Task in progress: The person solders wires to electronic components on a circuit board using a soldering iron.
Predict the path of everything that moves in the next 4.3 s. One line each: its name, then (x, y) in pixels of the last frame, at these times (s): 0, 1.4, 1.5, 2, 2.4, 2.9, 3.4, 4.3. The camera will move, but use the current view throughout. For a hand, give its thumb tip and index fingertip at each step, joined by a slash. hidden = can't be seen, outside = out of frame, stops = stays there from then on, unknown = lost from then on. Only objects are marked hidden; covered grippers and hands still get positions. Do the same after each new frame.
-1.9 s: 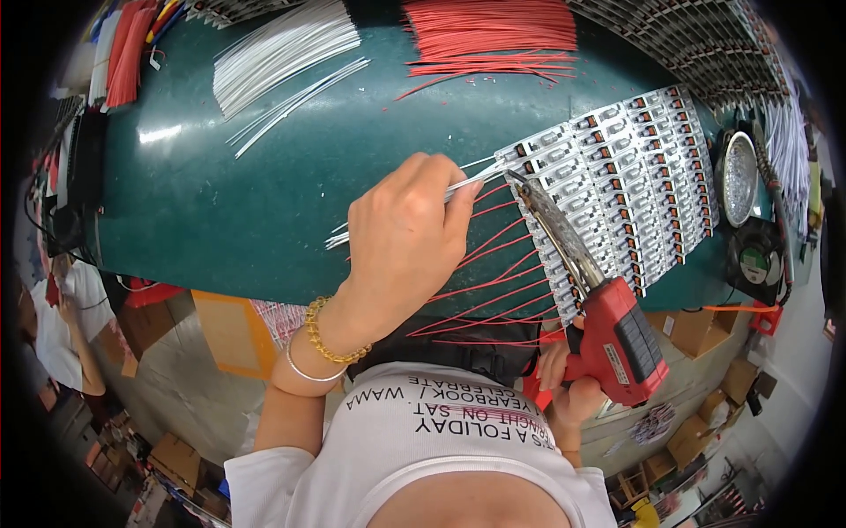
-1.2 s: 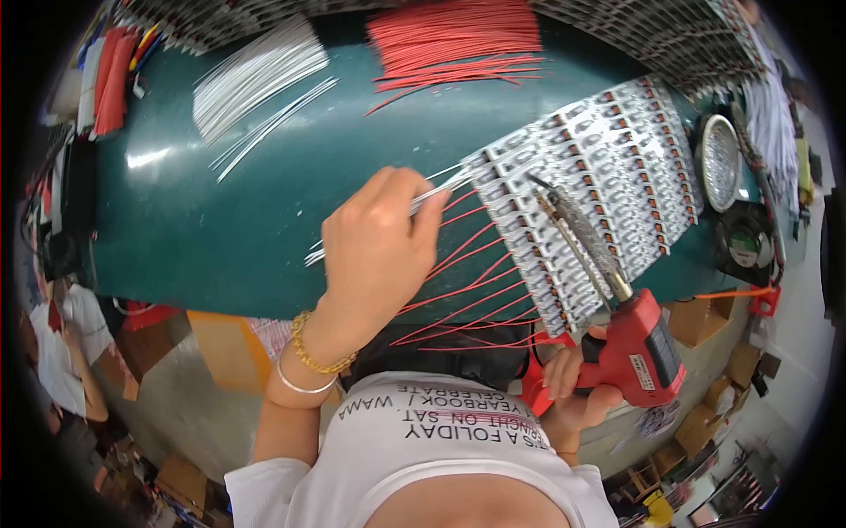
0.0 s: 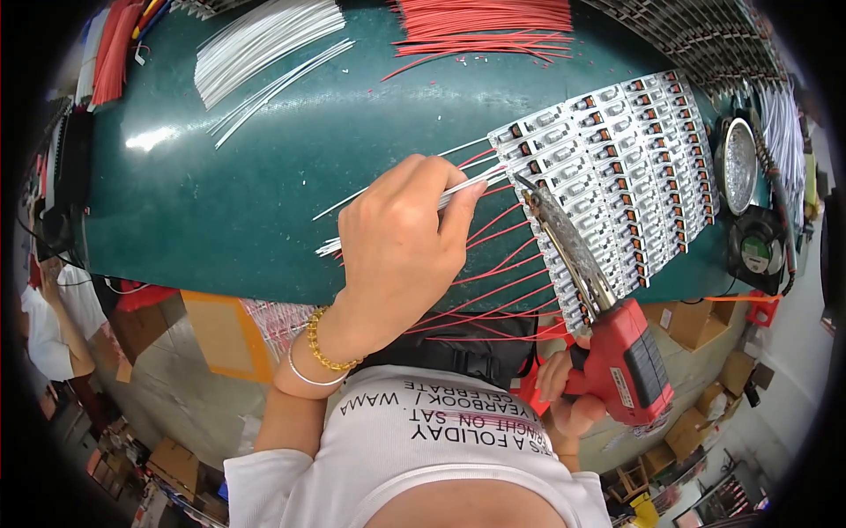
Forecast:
red soldering gun: (624, 351) (626, 362) (627, 363) (622, 365) (635, 367) (623, 373) (627, 378) (617, 382)
small bundle of white wires: (456, 190) (474, 211) (476, 210) (469, 211) (464, 199) (484, 224) (487, 226) (488, 236)
left hand: (472, 187)/(453, 194) (480, 211)/(467, 206) (482, 213)/(468, 207) (473, 207)/(463, 205) (470, 202)/(466, 201) (490, 212)/(484, 214) (502, 218)/(485, 220) (502, 232)/(488, 242)
right hand: (601, 422)/(580, 331) (604, 430)/(587, 337) (603, 432)/(589, 335) (594, 428)/(573, 345) (598, 427)/(592, 329) (600, 442)/(588, 354) (602, 439)/(591, 352) (576, 440)/(585, 357)

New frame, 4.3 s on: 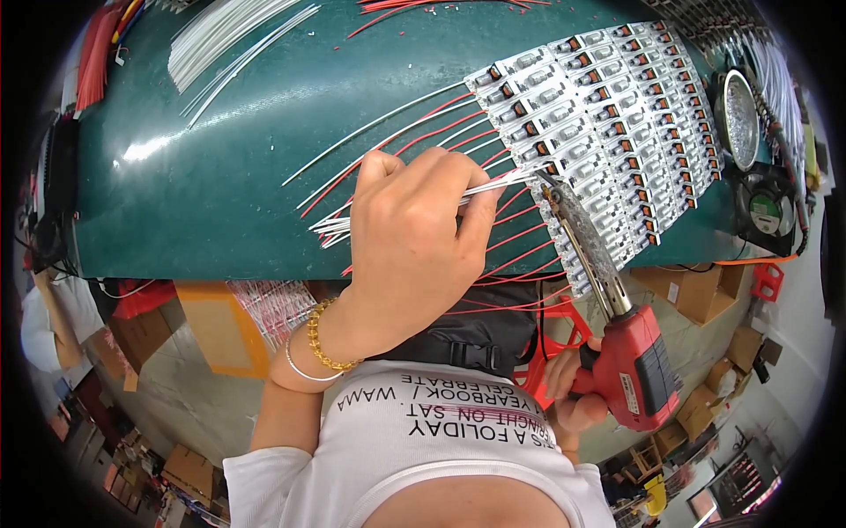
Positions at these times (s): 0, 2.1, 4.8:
red soldering gun: (631, 356) (637, 370) (620, 384)
small bundle of white wires: (473, 191) hidden (502, 231)
right hand: (589, 423)/(594, 330) (603, 435)/(597, 344) (597, 438)/(584, 360)

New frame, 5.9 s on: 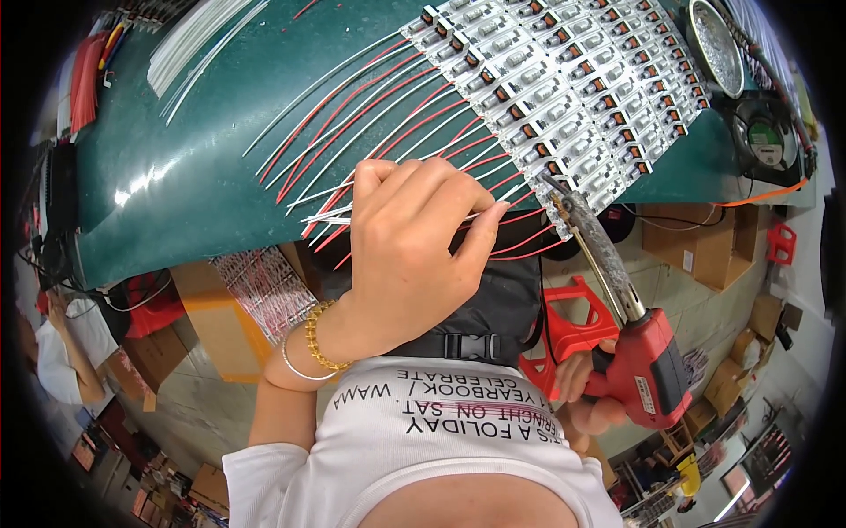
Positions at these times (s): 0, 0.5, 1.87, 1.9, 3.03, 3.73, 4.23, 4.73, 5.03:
red soldering gun: (646, 359) (645, 360) (644, 377) (644, 377) (643, 384) (667, 332) (666, 339) (655, 375) (641, 384)
small bundle of white wires: (469, 218) (468, 219) (493, 223) (494, 223) hidden hidden hidden hidden hidden
single white wire: hidden hidden hidden hidden hidden hidden (206, 30) (413, 252) (498, 269)
left hand: (486, 208)/(479, 217) (483, 208)/(475, 217) (506, 216)/(498, 217) (507, 217)/(499, 218) unknown
right hand: (634, 448)/(619, 368) (632, 426)/(614, 345) (633, 418)/(622, 340) (633, 417)/(622, 339) (626, 409)/(619, 332) (647, 385)/(632, 302) (638, 387)/(628, 310) (629, 422)/(621, 343) (626, 444)/(623, 372)

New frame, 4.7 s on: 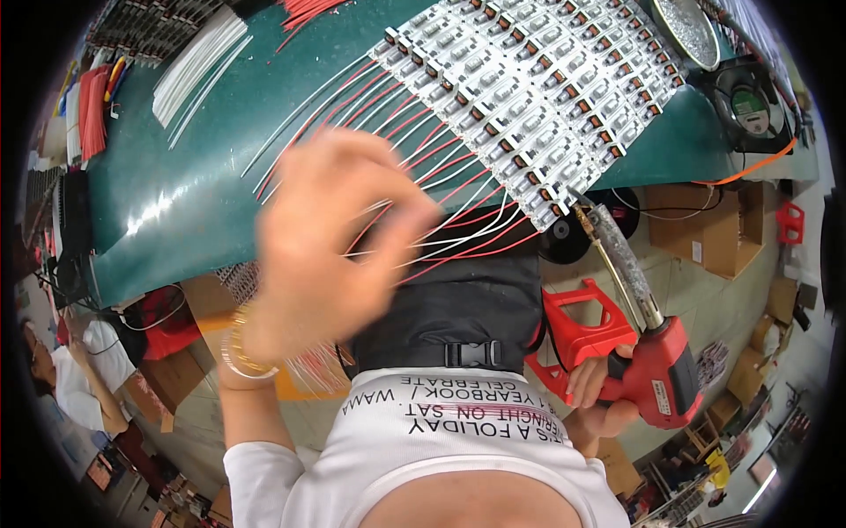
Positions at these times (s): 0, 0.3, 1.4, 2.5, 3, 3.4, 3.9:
red soldering gun: (661, 366) (649, 377) (682, 310) (691, 238) (689, 233) (702, 233) (686, 115)
single white wire: (390, 248) (482, 264) (455, 272) stops
bundle of white wires: hidden hidden hidden (241, 63) (174, 43) (191, 28) (377, 27)
left hand: (407, 197)/(398, 187) (492, 259)/(491, 251) (266, 107)/(250, 81) (216, 82)/(228, 62) (179, 55)/(193, 50) (185, 39)/(199, 35) (393, 27)/(378, 40)
right hand: (636, 417)/(624, 336) (636, 441)/(630, 367) (664, 366)/(644, 288) (676, 289)/(648, 215) (677, 278)/(649, 215) (687, 282)/(666, 208) (683, 193)/(651, 119)

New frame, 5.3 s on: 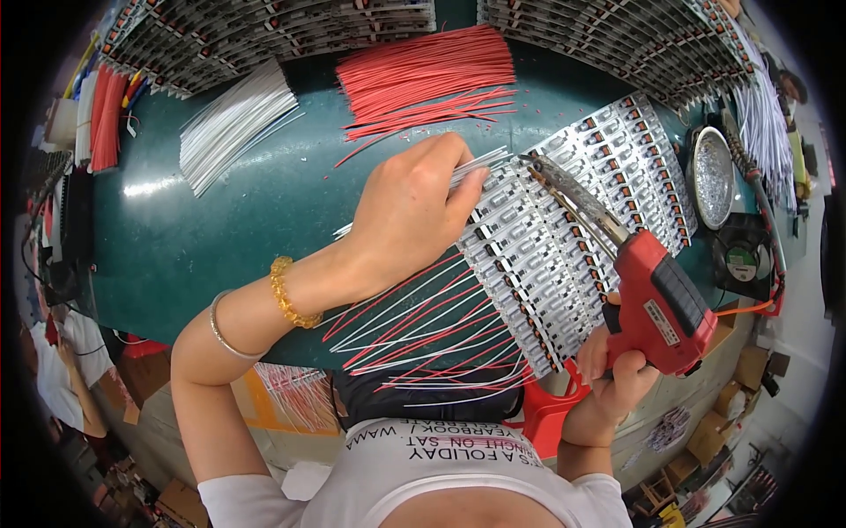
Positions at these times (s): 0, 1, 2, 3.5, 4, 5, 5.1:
red soldering gun: (657, 293) (658, 299) (677, 324) (657, 338) (658, 341) (675, 346) (711, 358)
bundle of white wires: (465, 169) (481, 178) (501, 182) (508, 204) (517, 208) (515, 207) (511, 204)
left hand: (481, 174)/(459, 175) (502, 182)/(477, 182) (520, 191)/(496, 184) (512, 213)/(499, 207) stops
right hand: (637, 360)/(619, 288) (653, 366)/(615, 303) (664, 384)/(634, 310) (647, 397)/(616, 326) (642, 398)/(616, 329) (652, 405)/(635, 324) (682, 411)/(675, 327)

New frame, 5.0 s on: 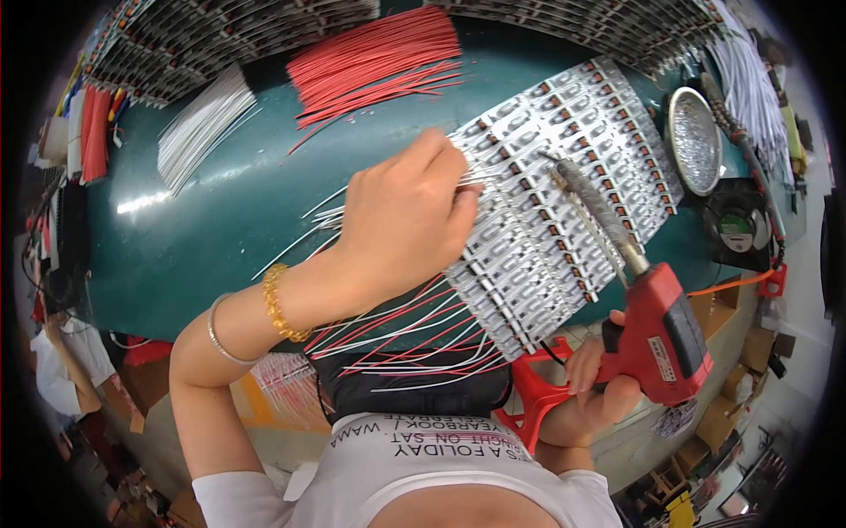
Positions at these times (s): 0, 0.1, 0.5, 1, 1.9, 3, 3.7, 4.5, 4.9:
red soldering gun: (661, 323) (705, 335) (738, 277) (641, 332) (649, 331) (632, 346) (645, 344) (627, 356) (635, 356)
bundle of white wires: (465, 181) (460, 178) (447, 181) (455, 171) (456, 179) (474, 199) (477, 191) (487, 210) (491, 210)
left hand: (467, 187)/(452, 181) (466, 188)/(451, 180) (464, 192)/(451, 180) (465, 185)/(443, 177) (466, 188)/(453, 179) (472, 204)/(462, 199) (472, 195)/(460, 191) (480, 218)/(470, 214) (481, 217)/(473, 210)
right hand: (635, 391)/(617, 302) (673, 398)/(663, 304) (720, 304)/(709, 261) (624, 402)/(596, 307) (628, 400)/(608, 311) (611, 405)/(589, 322) (622, 406)/(599, 322) (602, 418)/(586, 338) (607, 415)/(591, 332)

